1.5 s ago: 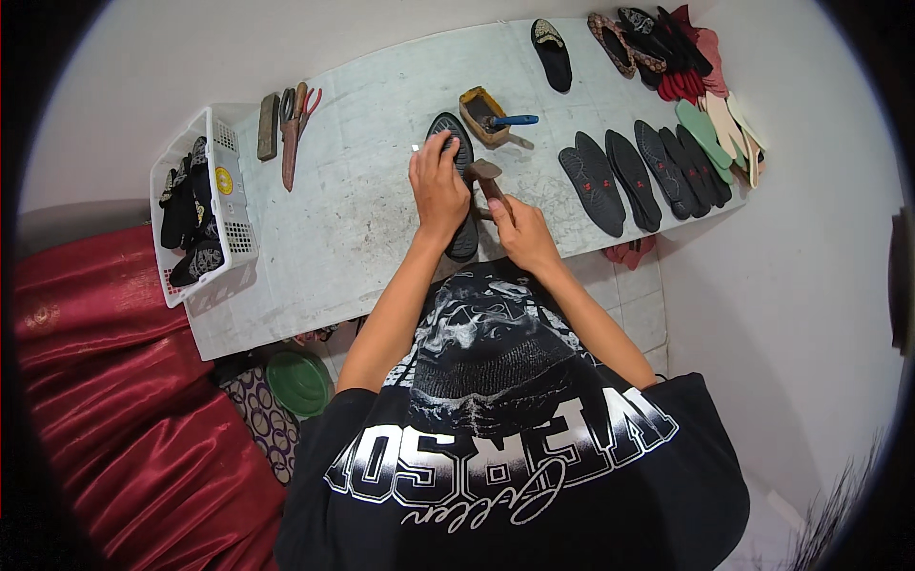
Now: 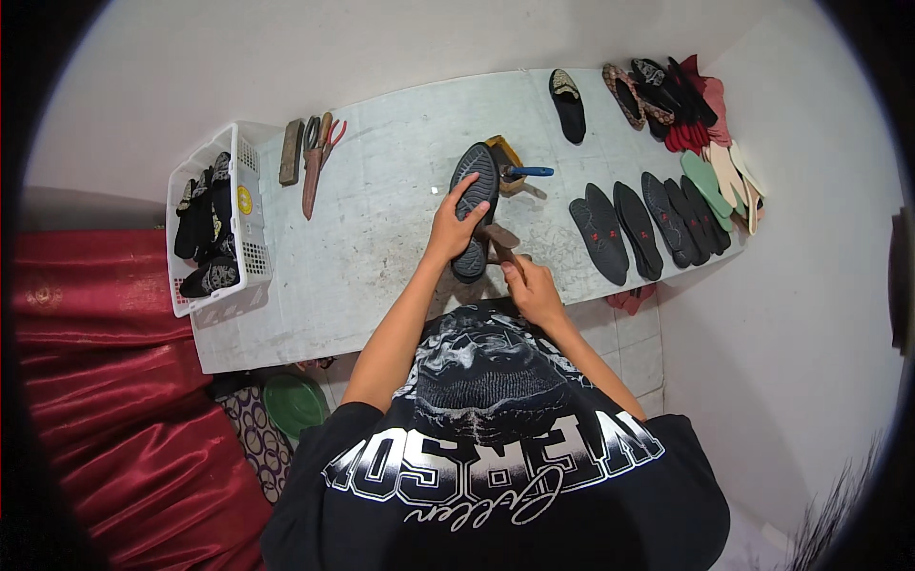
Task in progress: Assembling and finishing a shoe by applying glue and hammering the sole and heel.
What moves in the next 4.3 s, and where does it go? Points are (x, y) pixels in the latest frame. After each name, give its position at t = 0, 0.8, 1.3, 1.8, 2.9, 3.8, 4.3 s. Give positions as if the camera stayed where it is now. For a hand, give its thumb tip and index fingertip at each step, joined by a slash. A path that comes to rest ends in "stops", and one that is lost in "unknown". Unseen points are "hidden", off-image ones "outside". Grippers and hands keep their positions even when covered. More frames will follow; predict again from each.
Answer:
hammer with wooden handle: (506, 251) (506, 271) (508, 270) (496, 272) (494, 277) (487, 270) (482, 258)
left hand: (487, 203)/(476, 175) (493, 193)/(483, 164) (494, 191)/(484, 161) (495, 190)/(485, 164) (493, 246)/(456, 197) (495, 253)/(455, 203) (479, 259)/(453, 206)
right hand: (502, 268)/(504, 273) (502, 283)/(506, 287) (501, 282)/(510, 287) (494, 283)/(504, 289) (493, 286)/(506, 287) (483, 281)/(501, 285) (481, 268)/(499, 271)

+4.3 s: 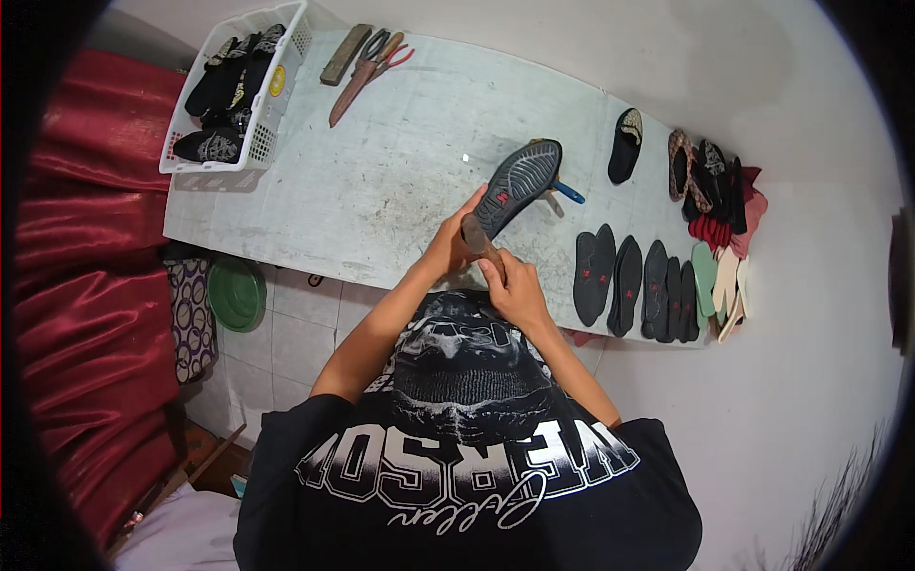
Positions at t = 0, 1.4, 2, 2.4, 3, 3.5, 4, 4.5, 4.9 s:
black shoe with ribbed sole: (512, 190) (482, 220) (475, 220) (472, 221) (472, 220) (477, 217) stops
hammer with wooden handle: (486, 250) (509, 221) (530, 209) (541, 201) (506, 234) (489, 249) (493, 258) (477, 243) (483, 254)
left hand: (478, 243)/(480, 185) (452, 270)/(461, 206) (445, 276)/(453, 212) (443, 278)/(449, 214) (445, 276)/(448, 212) stops
right hand: (481, 260)/(494, 268) (504, 228)/(514, 242) (526, 217)/(531, 237) (536, 211)/(536, 228) (500, 243)/(504, 254) (483, 260)/(497, 269) (490, 271)/(504, 275) (473, 257)/(490, 266) (475, 266)/(491, 271)

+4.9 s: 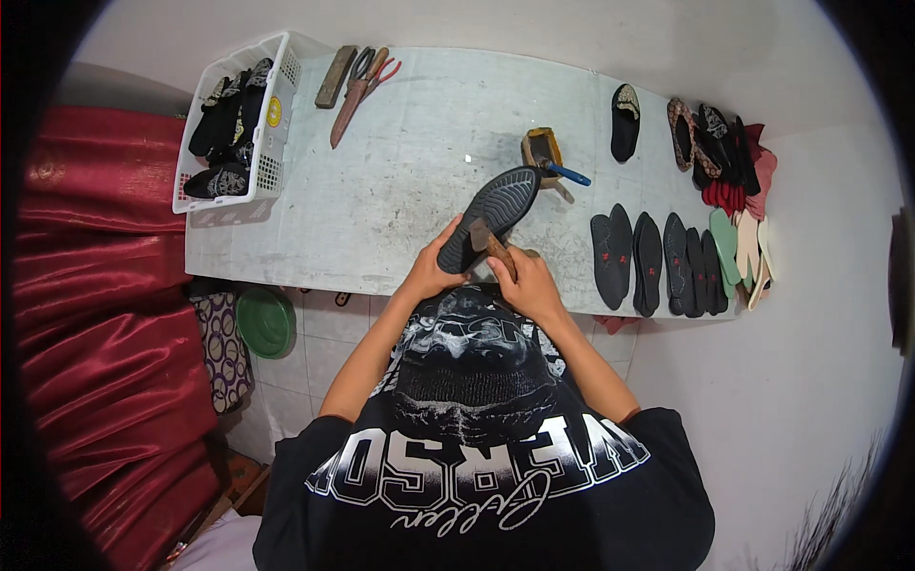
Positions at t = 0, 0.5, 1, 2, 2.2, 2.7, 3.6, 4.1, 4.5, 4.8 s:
hammer with wooden handle: (495, 248) (511, 247) (489, 233) (486, 234) (502, 241) (498, 236) (496, 232) (522, 233) (515, 226) (509, 213)
right hand: (488, 261)/(506, 265) (506, 258)/(519, 265) (484, 247)/(501, 254) (486, 248)/(502, 251) (498, 254)/(515, 257) (493, 249)/(508, 253) (492, 246)/(509, 251) (518, 245)/(533, 254) (508, 237)/(521, 247) (504, 225)/(518, 236)

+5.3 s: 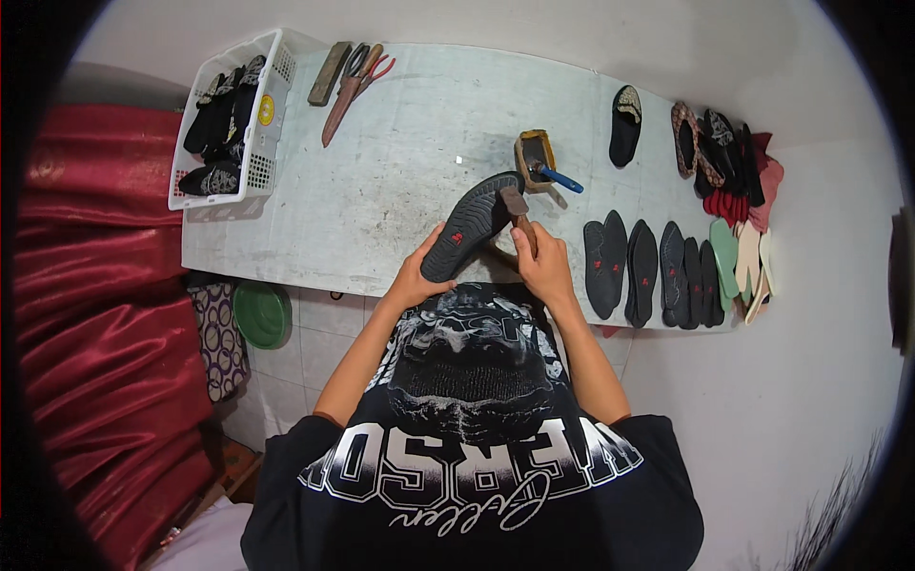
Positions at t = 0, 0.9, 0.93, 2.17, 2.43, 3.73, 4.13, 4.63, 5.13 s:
black shoe with ribbed sole: (469, 226) (477, 220) (477, 221) (485, 213) (488, 211) stops
hammer with wooden handle: (522, 220) (502, 231) (502, 230) (502, 254) (497, 249) (484, 239) (479, 239) (490, 253) (502, 263)
left hand: (457, 287)/(442, 223) (460, 280)/(455, 213) (460, 280)/(455, 213) (464, 273)/(461, 205) stops
right hand: (514, 230)/(523, 241) (491, 241)/(500, 250) (492, 240)/(500, 250) (496, 266)/(508, 268) (492, 263)/(506, 268) (478, 254)/(496, 261) (475, 252)/(492, 258) (486, 267)/(503, 273) (494, 272)/(506, 274)

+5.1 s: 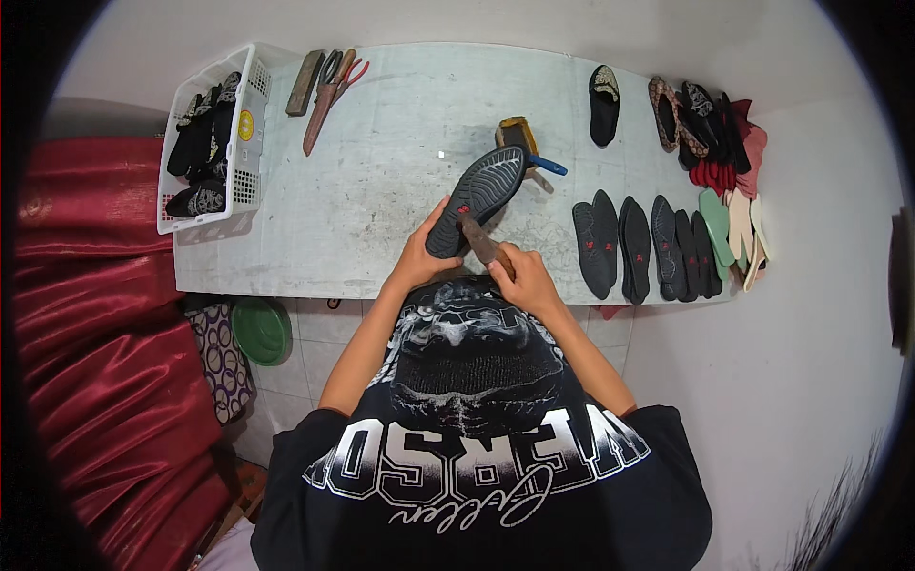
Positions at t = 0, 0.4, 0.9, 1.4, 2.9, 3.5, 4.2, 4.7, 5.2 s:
black shoe with ribbed sole: (475, 200) (475, 202) (476, 202) (477, 198) (484, 200) (477, 205) (476, 219) (482, 210) (479, 212)
hammer with wooden handle: (492, 253) (485, 252) (476, 240) (475, 238) (481, 269) (487, 247) (541, 163) (546, 202) (529, 221)
left hand: (461, 263)/(449, 195) (461, 259)/(448, 194) (463, 261)/(448, 193) (466, 261)/(453, 196) (468, 262)/(456, 198) (460, 266)/(452, 200) (476, 183)/(479, 167) (493, 198)/(500, 154) (512, 210)/(503, 155)
right hand: (485, 263)/(497, 264) (476, 267)/(488, 269) (473, 258)/(485, 260) (471, 251)/(478, 253) (477, 283)/(497, 280) (490, 255)/(500, 267) (546, 174)/(539, 196) (545, 209)/(543, 222) (525, 233)/(537, 239)

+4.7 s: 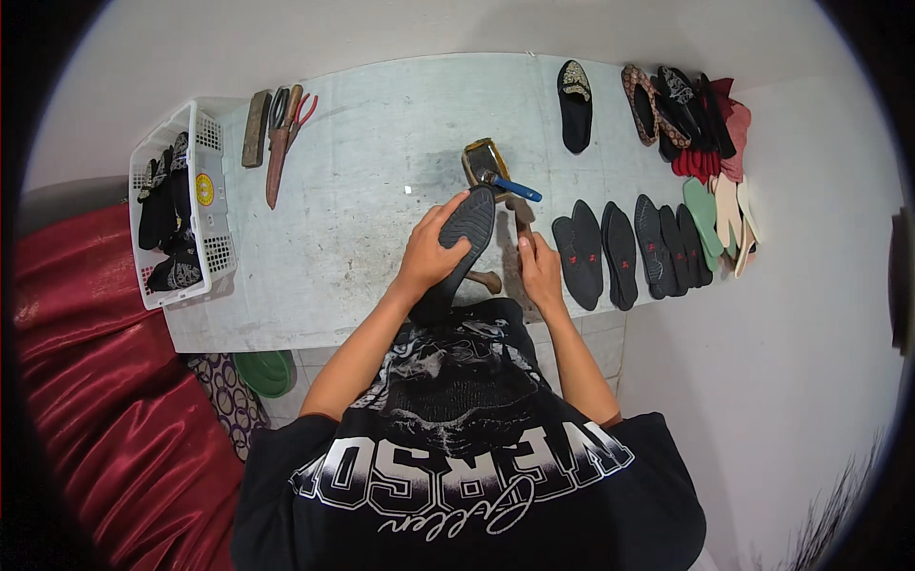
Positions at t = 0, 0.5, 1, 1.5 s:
hammer with wooden handle: (522, 228) (509, 242) (504, 239) hidden
left hand: (464, 238)/(466, 191) (485, 248)/(469, 190) (479, 259)/(457, 198) (453, 298)/(417, 230)
right hand: (521, 238)/(520, 248) (506, 255)/(519, 259) (507, 261)/(518, 253) (468, 202)/(482, 174)

